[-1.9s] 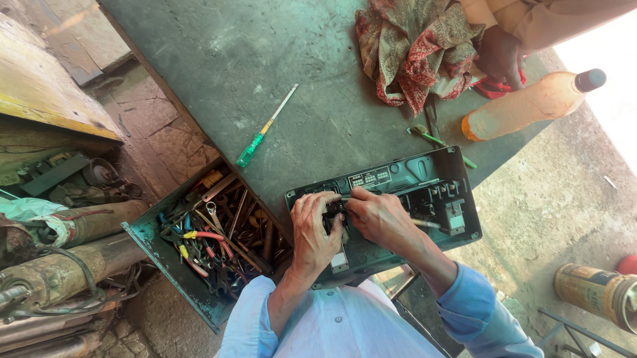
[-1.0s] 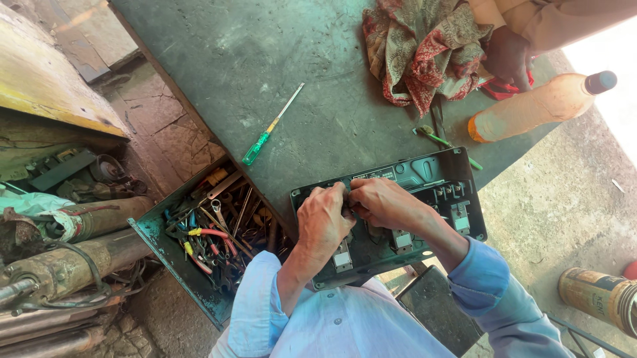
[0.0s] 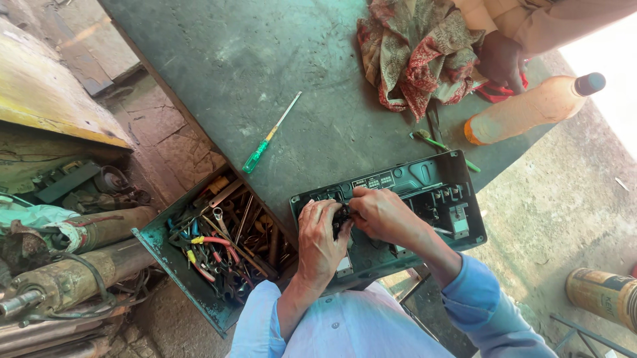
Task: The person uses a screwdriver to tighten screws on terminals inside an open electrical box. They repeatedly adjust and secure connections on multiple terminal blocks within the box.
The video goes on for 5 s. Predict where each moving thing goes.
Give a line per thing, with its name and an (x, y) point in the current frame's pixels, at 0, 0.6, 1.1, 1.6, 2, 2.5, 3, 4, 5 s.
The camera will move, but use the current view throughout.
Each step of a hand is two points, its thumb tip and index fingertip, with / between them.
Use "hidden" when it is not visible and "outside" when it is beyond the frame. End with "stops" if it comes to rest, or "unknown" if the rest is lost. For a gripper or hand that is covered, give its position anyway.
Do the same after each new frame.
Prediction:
green-handled screwdriver: (434, 229) (423, 237) (376, 223) (360, 216) (348, 217) (349, 217) (349, 216) hidden (422, 219)
right hand: (354, 224)/(356, 216) (357, 222)/(361, 218) (426, 198)/(411, 184) (404, 196)/(384, 178) (381, 210)/(357, 201) (358, 207)/(342, 204) (389, 197)/(366, 202) (371, 209)/(357, 220) (356, 222)/(352, 213)

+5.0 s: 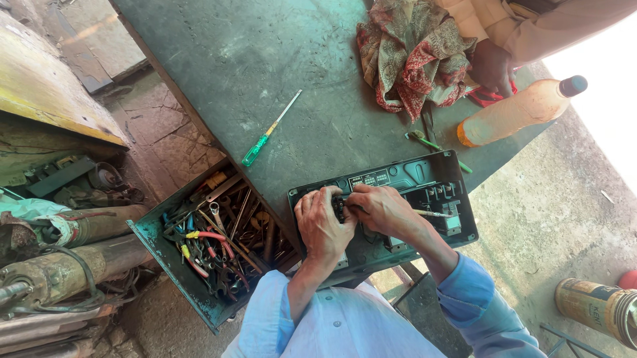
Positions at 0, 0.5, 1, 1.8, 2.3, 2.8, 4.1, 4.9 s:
green-handled screwdriver: (418, 212) (433, 213) (416, 214) (422, 202) (428, 194) (431, 200) (404, 192) (402, 187)
left hand: (347, 208)/(338, 191) (334, 212)/(333, 196) (334, 213)/(332, 197) (335, 212)/(330, 196) (338, 214)/(331, 198) (342, 211)/(339, 195) (343, 214)/(337, 200) (348, 238)/(341, 210)

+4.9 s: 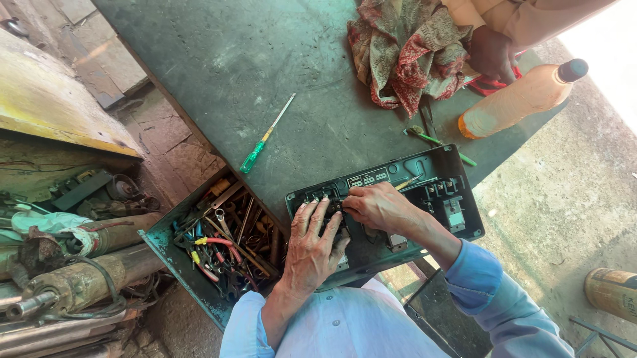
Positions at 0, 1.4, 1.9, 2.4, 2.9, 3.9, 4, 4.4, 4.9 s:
green-handled screwdriver: (400, 186) (374, 208) (352, 209) (342, 208) (342, 207) (342, 207) (342, 212) (345, 215) (348, 218)
right hand: (347, 214)/(351, 206) (428, 191)/(396, 185) (393, 191)/(362, 187) (372, 188)/(345, 187) (345, 228)/(326, 217) (335, 218)/(338, 175) (342, 220)/(340, 185) (365, 236)/(336, 212) (358, 229)/(343, 200)

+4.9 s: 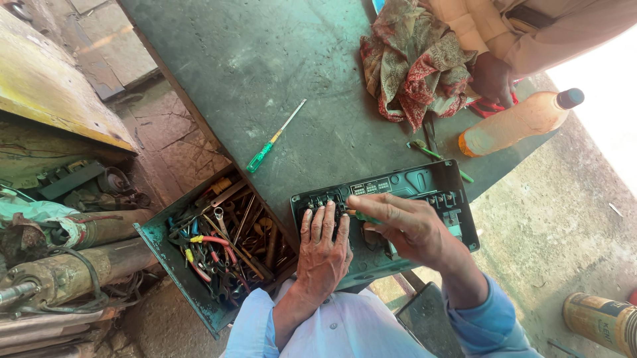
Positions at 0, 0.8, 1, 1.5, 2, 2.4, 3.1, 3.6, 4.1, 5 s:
green-handled screwdriver: (360, 216) (359, 210) (366, 206) (359, 208) (364, 207) (361, 209) (363, 209) (361, 213) (361, 210) (349, 135)
left hand: (346, 239)/(343, 213) (346, 239)/(343, 213) (347, 239)/(344, 212) (346, 239)/(342, 213) (347, 237)/(343, 212) (348, 240)/(345, 212) (335, 236)/(333, 218) (325, 240)/(322, 227) (331, 216)/(336, 201) (329, 225)/(327, 207)
right hand: (368, 229)/(357, 197) (367, 225)/(359, 191) (357, 213)/(366, 171) (356, 221)/(359, 183) (360, 213)/(366, 175) (365, 221)/(362, 187) (361, 219)/(364, 188) (359, 221)/(362, 191) (359, 219)/(364, 190) (376, 132)/(384, 122)

